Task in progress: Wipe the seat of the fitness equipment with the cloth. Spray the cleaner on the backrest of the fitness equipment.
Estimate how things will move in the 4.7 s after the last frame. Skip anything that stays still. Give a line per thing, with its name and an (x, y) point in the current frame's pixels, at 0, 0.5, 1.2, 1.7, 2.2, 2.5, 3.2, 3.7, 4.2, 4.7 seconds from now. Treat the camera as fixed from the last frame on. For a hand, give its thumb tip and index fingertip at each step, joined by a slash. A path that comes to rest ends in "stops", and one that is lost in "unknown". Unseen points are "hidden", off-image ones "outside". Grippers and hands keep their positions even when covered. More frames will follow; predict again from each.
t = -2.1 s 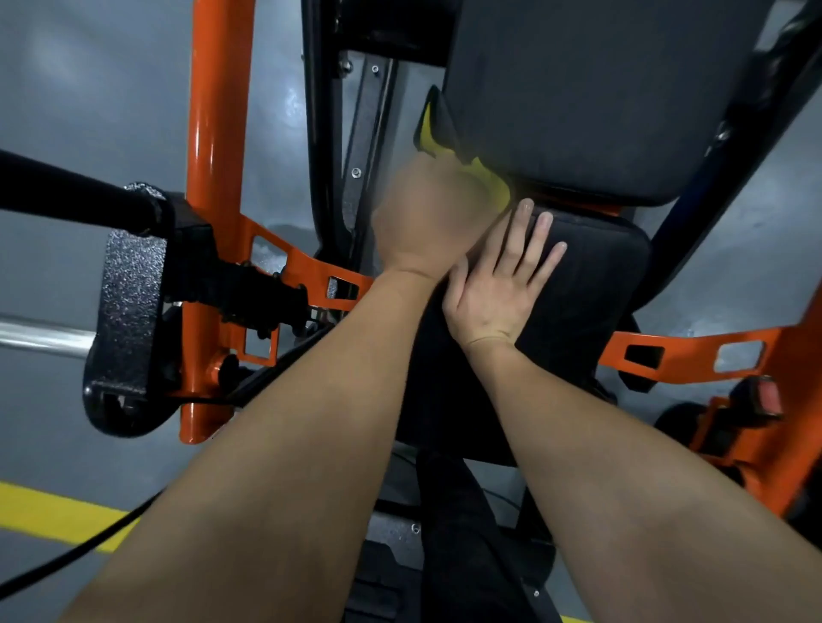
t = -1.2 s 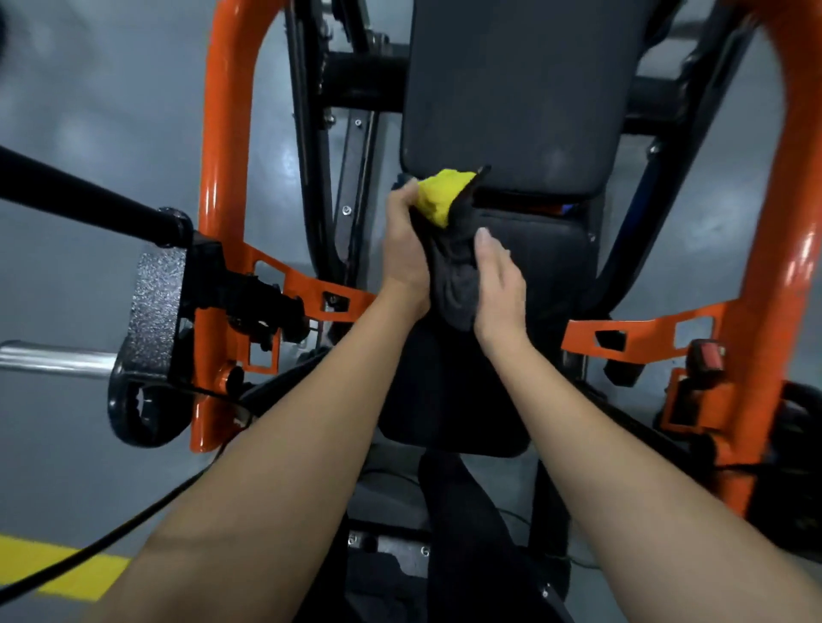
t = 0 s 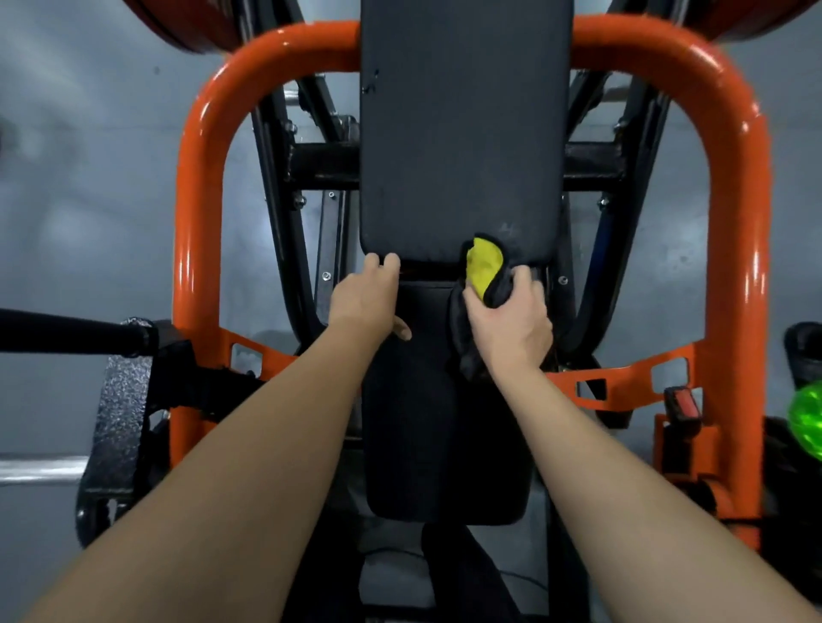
gray and yellow cloth: (480, 285) (517, 212) hidden (549, 159) outside outside (340, 64) (271, 131) (275, 140) (287, 149)
green spray bottle: (809, 419) (809, 419) (809, 419) (809, 419) (809, 419) (800, 402) (516, 259) (507, 240) (552, 327) (533, 367)
left hand: (403, 335)/(384, 279) (501, 192)/(489, 153) unknown
right hand: (467, 282)/(502, 284) (504, 198)/(567, 157) unknown

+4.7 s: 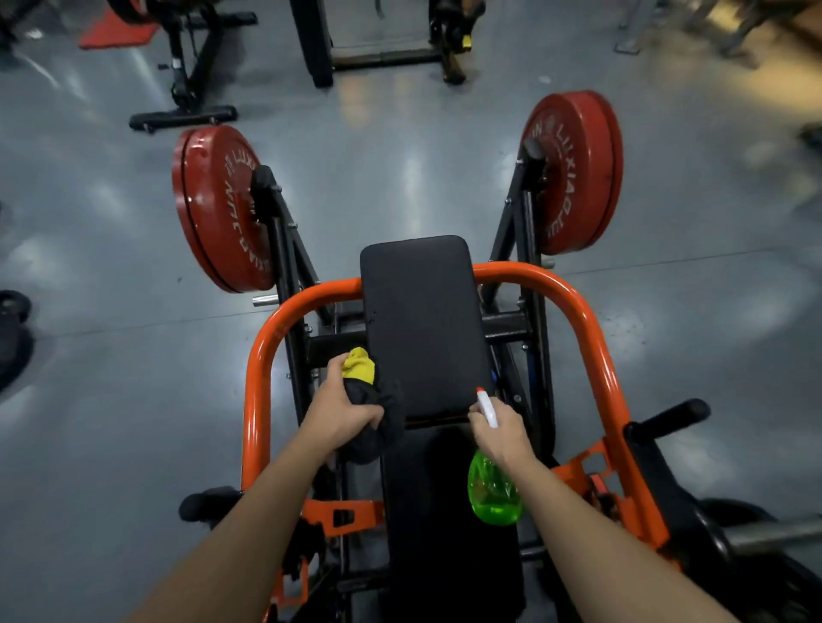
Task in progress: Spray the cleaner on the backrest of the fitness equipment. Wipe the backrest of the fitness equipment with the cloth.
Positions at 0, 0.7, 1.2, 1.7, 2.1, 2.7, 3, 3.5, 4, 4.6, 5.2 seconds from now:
gray and yellow cloth: (365, 396) (580, 436) (553, 441) (539, 434) (459, 401) (467, 282) (433, 264) (439, 238) (437, 274) (436, 249) (429, 234)
green spray bottle: (493, 475) (710, 525) (696, 480) (691, 482) (691, 482) hidden hidden hidden hidden hidden hidden
left hand: (379, 422)/(357, 354) (584, 465)/(575, 389) (553, 466)/(550, 392) (552, 459)/(529, 384) (462, 431)/(450, 360) (393, 265)/(395, 263) (413, 238)/(404, 241) (407, 244)/(398, 248) stops
right hand: (477, 415)/(473, 417) (736, 471)/(724, 467) (670, 469)/(702, 467) (596, 458)/(594, 459) (459, 383)/(487, 384) (469, 271)/(494, 268) (432, 263)/(450, 251) (438, 229)/(459, 237) (436, 270)/(454, 275) (438, 239)/(451, 253) (429, 224)/(450, 228)

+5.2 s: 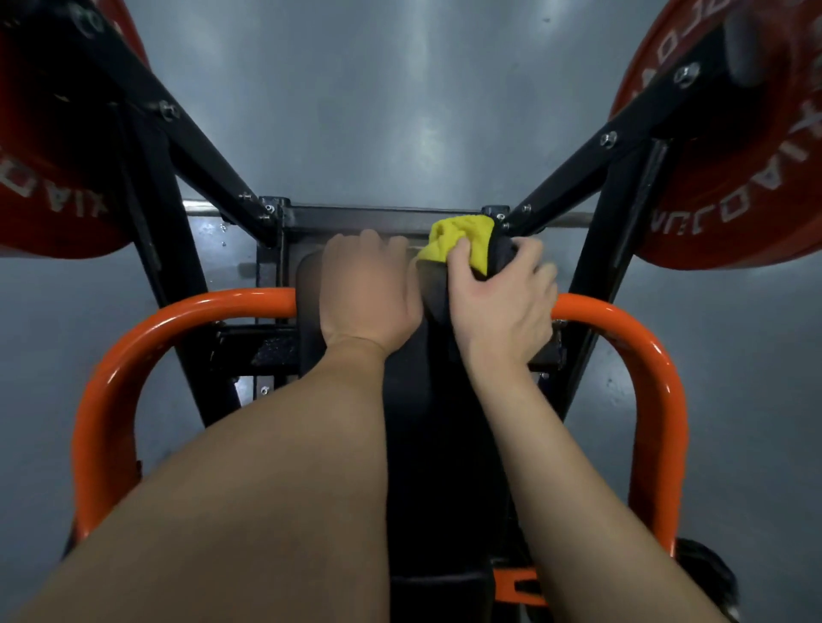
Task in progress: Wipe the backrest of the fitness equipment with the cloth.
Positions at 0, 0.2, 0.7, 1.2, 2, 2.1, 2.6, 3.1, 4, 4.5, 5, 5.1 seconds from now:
gray and yellow cloth: (460, 254) (462, 256) (462, 266) (486, 282) (458, 250) (464, 275) (475, 313) (484, 302) (465, 267) (485, 372) (496, 369) (491, 409)
left hand: (405, 264)/(388, 253) (402, 267)/(389, 253) (400, 278)/(387, 255) (407, 256)/(388, 252) (405, 256)/(387, 255) (406, 257)/(386, 258) (407, 260)/(386, 260) (405, 279)/(398, 240) (389, 328)/(373, 276) stops
right hand: (466, 239)/(509, 245) (458, 254)/(524, 241) (436, 301)/(460, 216) (470, 303)/(495, 268) (444, 264)/(464, 222) (449, 292)/(473, 251) (429, 344)/(488, 323) (444, 321)/(488, 304) (465, 267)/(471, 247) (457, 410)/(472, 390) (465, 410)/(482, 365) (466, 450)/(477, 407)

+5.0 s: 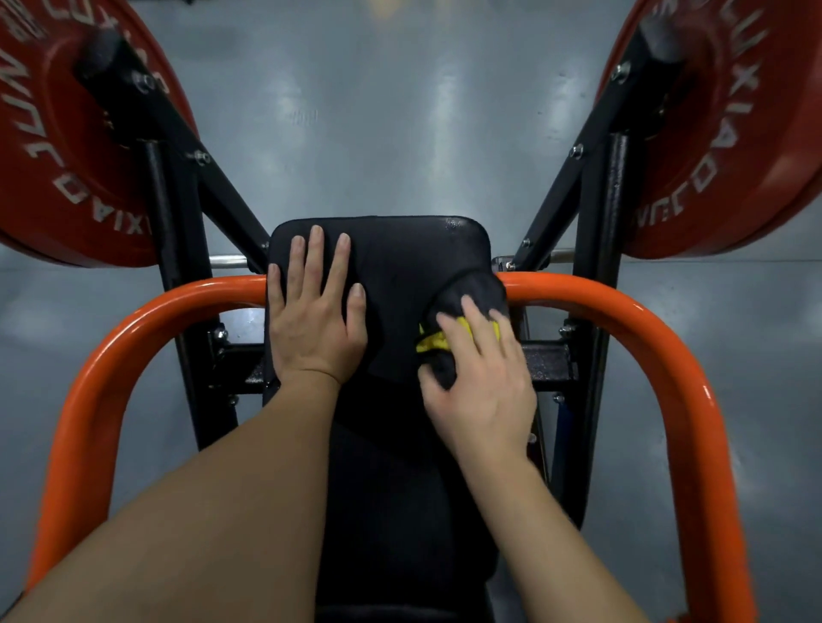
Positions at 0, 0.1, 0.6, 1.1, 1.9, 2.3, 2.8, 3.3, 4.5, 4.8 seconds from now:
gray and yellow cloth: (460, 324) (460, 371) (442, 256) (430, 305) (415, 451) (427, 441) (445, 358) (395, 518) (440, 382) (411, 483)
left hand: (351, 288)/(334, 236) (350, 287)/(333, 235) (350, 285)/(334, 236) (354, 286)/(338, 237) (324, 454)/(288, 410) (341, 520)/(292, 500) (354, 504)/(293, 493) stops
right hand: (430, 370)/(446, 322) (436, 419)/(445, 370) (434, 273)/(439, 246) (416, 334)/(435, 295) (371, 541)/(412, 392) (380, 495)/(409, 393) (433, 361)/(456, 330) (371, 528)/(406, 510) (424, 359)/(459, 338) (391, 482)/(424, 467)

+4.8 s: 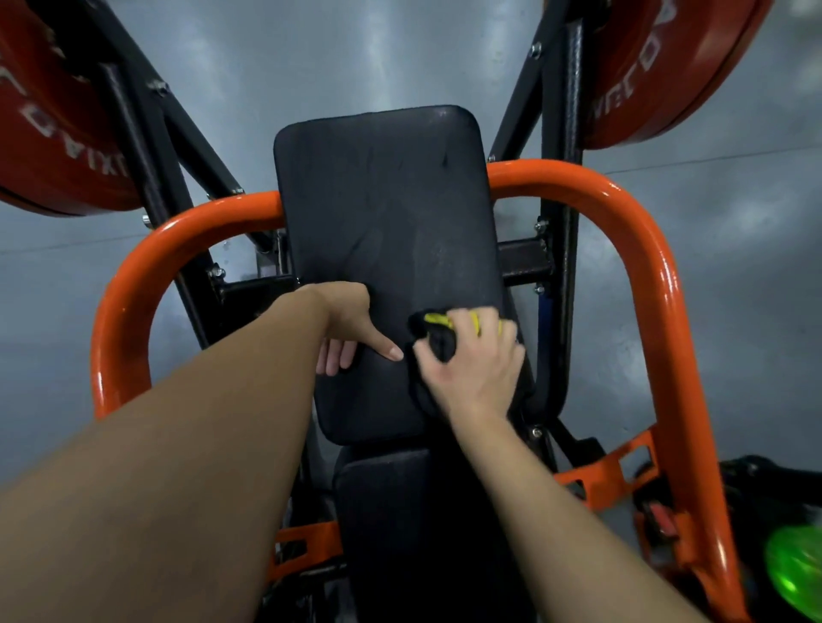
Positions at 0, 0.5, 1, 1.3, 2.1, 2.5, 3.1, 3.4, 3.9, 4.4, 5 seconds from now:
gray and yellow cloth: (442, 342) (435, 251) (450, 341) (442, 230) (430, 177) (437, 210) (389, 95) (408, 152) (299, 131) (416, 203) (356, 169)
left hand: (400, 361)/(340, 365) (400, 359)/(340, 364) (403, 358)/(342, 368) (384, 363)/(335, 365) (293, 195)/(283, 231) (288, 194)/(280, 224) (289, 198)/(282, 224) (289, 195)/(280, 222) (289, 196)/(285, 224) (289, 193)/(285, 218) (275, 199)/(287, 214)
right hand: (426, 343)/(451, 329) (419, 238)/(444, 225) (415, 378)/(458, 309) (425, 208)/(457, 181) (415, 159)/(454, 135) (419, 210)/(457, 186) (364, 94)/(385, 59) (388, 193)/(405, 153) (285, 157)/(300, 114) (392, 219)/(424, 203) (335, 187)/(364, 177)

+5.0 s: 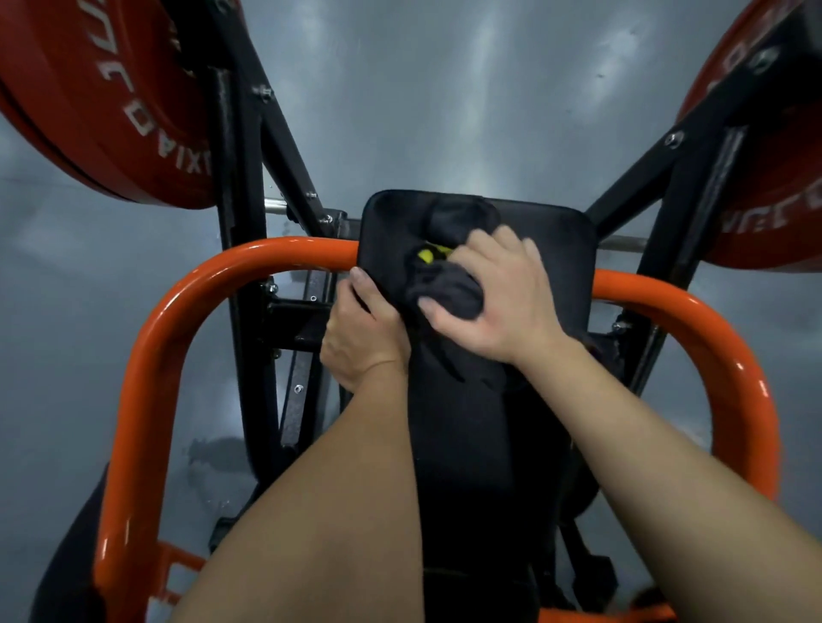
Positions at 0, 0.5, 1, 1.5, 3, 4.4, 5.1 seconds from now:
gray and yellow cloth: (450, 270) (400, 227) (478, 316) (487, 352) (414, 279) (435, 302) (424, 299)
left hand: (352, 270)/(358, 277) (350, 273)/(362, 290) (356, 270)/(367, 284) (332, 330)/(348, 341) (333, 334)/(352, 350) (331, 334)/(357, 353) (335, 328)/(353, 343)
right hand: (422, 288)/(454, 274) (364, 206)/(420, 234) (434, 368)/(486, 306) (440, 390)/(496, 340) (380, 306)/(390, 264) (406, 308)/(428, 268) (392, 309)/(421, 300)

